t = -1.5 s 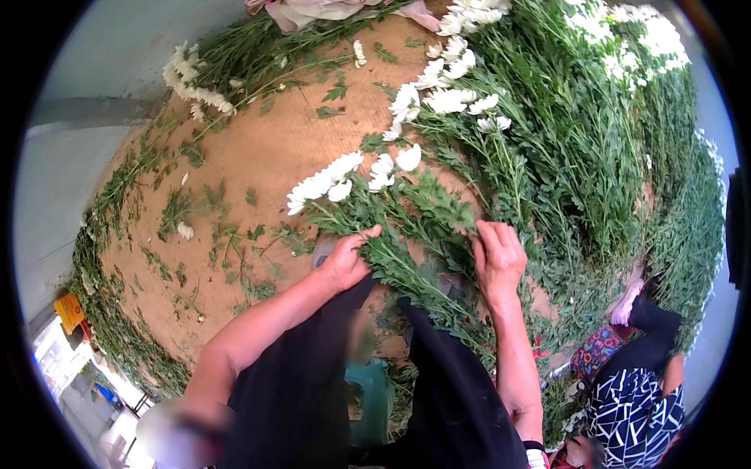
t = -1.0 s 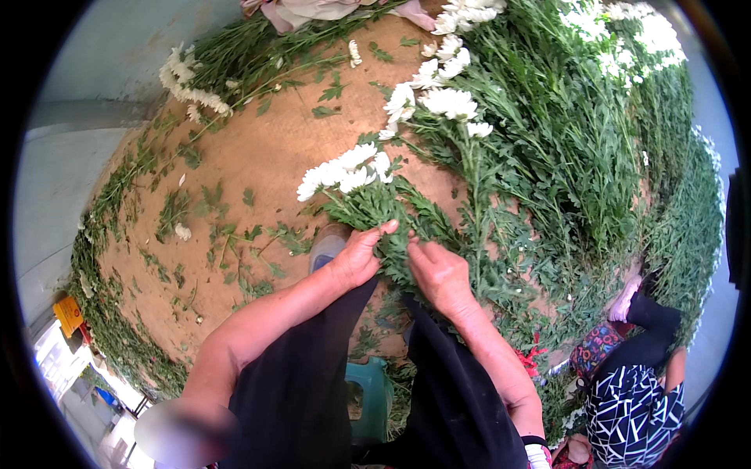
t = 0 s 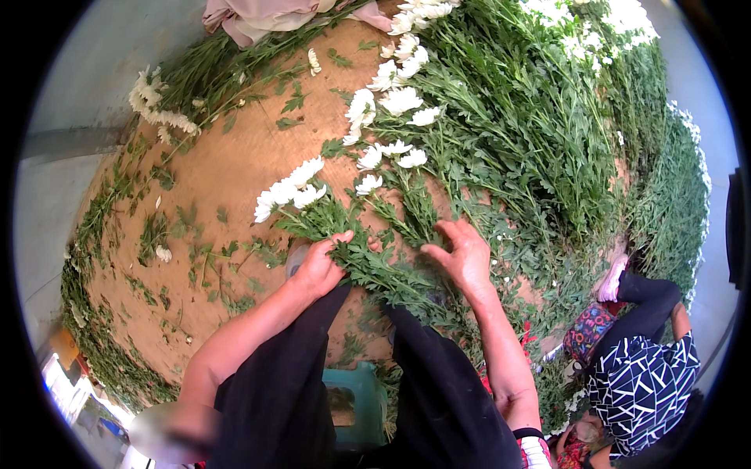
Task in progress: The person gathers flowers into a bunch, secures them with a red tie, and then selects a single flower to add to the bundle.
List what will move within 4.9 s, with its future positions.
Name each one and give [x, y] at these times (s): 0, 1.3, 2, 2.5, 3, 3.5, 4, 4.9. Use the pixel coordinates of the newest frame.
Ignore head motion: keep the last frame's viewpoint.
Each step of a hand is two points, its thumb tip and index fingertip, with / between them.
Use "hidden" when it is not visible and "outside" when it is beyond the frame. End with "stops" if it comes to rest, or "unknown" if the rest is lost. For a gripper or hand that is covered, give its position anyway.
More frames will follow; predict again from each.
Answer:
bunch of white chrysanthemums: [346, 244] [349, 244] [343, 263] [308, 178] [317, 227] [453, 339] [329, 270] [359, 245]
red ribbon strip: hidden hidden hidden hidden [479, 398] [561, 340] [475, 337] hidden
white chrysanthemum sprig with several blooms: [425, 213] [366, 255] hidden hidden hidden hidden hidden hidden
white chrysanthemum stem: [408, 213] [408, 213] [408, 213] [408, 213] [408, 213] [408, 213] [408, 213] [424, 214]
left hand: [346, 229]/[364, 236] [350, 236]/[364, 232] [310, 221]/[328, 228] [238, 108]/[271, 101] [257, 138]/[302, 136] [493, 318]/[491, 287] [312, 219]/[336, 237] [367, 226]/[377, 227]
right hand: [432, 245]/[440, 230] [397, 283]/[393, 268] [524, 351]/[525, 348] [448, 391]/[449, 391] [490, 398]/[488, 393] [553, 362]/[551, 353] [481, 342]/[484, 340] [432, 245]/[438, 236]

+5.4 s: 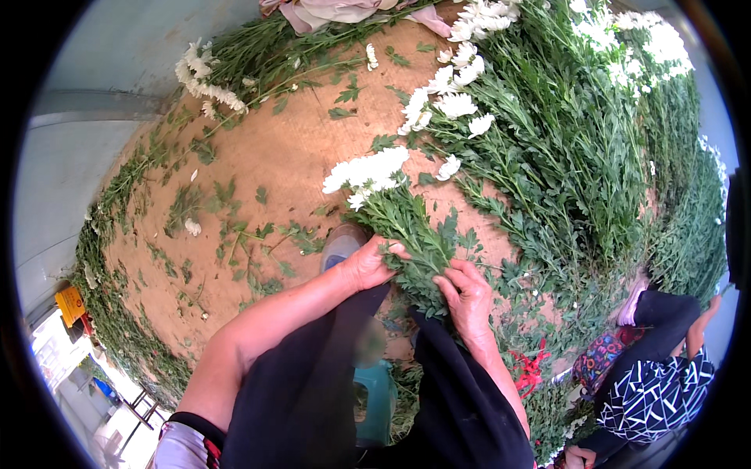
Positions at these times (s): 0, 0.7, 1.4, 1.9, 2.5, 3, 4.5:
bunch of white chrysanthemums: [408, 240] [400, 239] [404, 226] [390, 217] hidden outside outside
white chrysanthemum stem: [495, 211] [497, 215] [424, 232] hidden hidden hidden hidden
left hand: [403, 246]/[413, 240] [413, 231]/[419, 230] [412, 230]/[424, 231] [405, 206]/[413, 224] unknown
right hand: [439, 282]/[446, 271] [502, 221]/[508, 211] [422, 258]/[427, 234] [487, 245]/[490, 238] outside/[576, 403] outside [434, 373]/[437, 373]

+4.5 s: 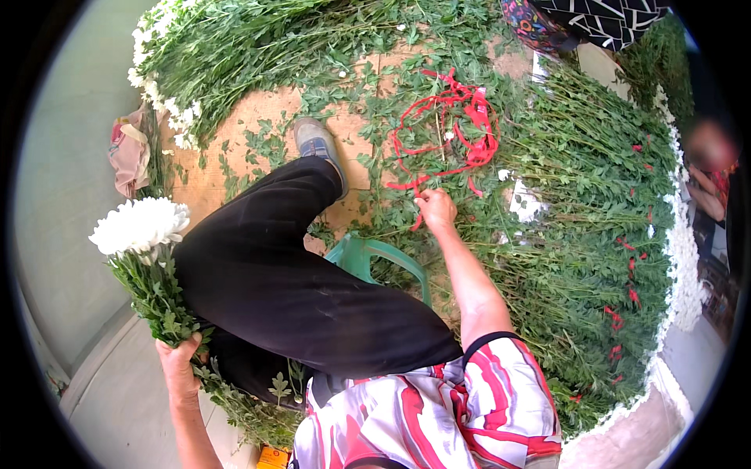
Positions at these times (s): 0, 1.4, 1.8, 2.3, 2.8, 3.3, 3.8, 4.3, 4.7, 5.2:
bunch of white chrysanthemums: [174, 322] [160, 318] [184, 277] [198, 325] [190, 333] [198, 332] [197, 333] [200, 335] [196, 328] [197, 326]
red ribbon tie: [419, 216] [194, 293] [203, 337] [198, 323] [207, 329] [188, 316] [189, 317] [201, 327] [195, 314] [191, 310]
left hand: [194, 335]/[187, 326] [170, 325]/[177, 309] [200, 297]/[174, 279] [210, 302]/[174, 285] [204, 319]/[189, 309] [176, 307]/[183, 304] [179, 306]/[194, 309] [199, 327]/[190, 322] [194, 308]/[179, 308] [195, 314]/[175, 310]
right hand: [416, 202]/[421, 199] [197, 309]/[181, 306] [203, 322]/[185, 329] [161, 317]/[151, 309] [166, 300]/[163, 295] [185, 303]/[176, 302] [194, 317]/[180, 310] [198, 317]/[190, 313] [195, 313]/[187, 306] [187, 301]/[181, 295]

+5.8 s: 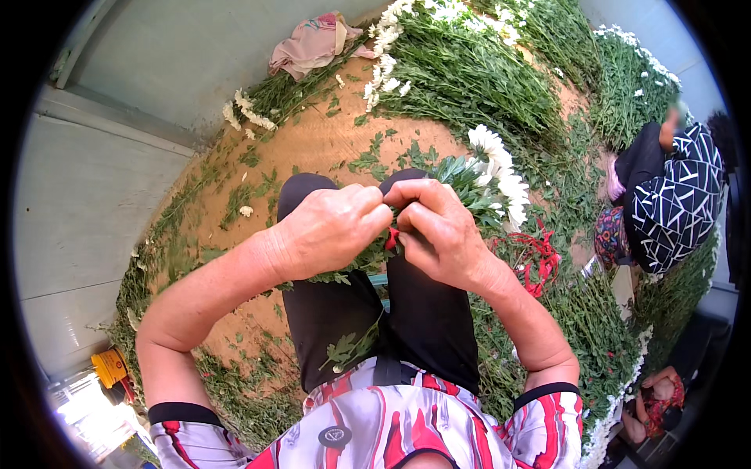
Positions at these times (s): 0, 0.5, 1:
red ribbon tie: [392, 238] [382, 224] [384, 219]
left hand: [370, 233]/[372, 223] [345, 221]/[340, 209] [356, 203]/[351, 195]
right hand: [406, 233]/[409, 222] [414, 241]/[415, 229] [415, 250]/[416, 237]

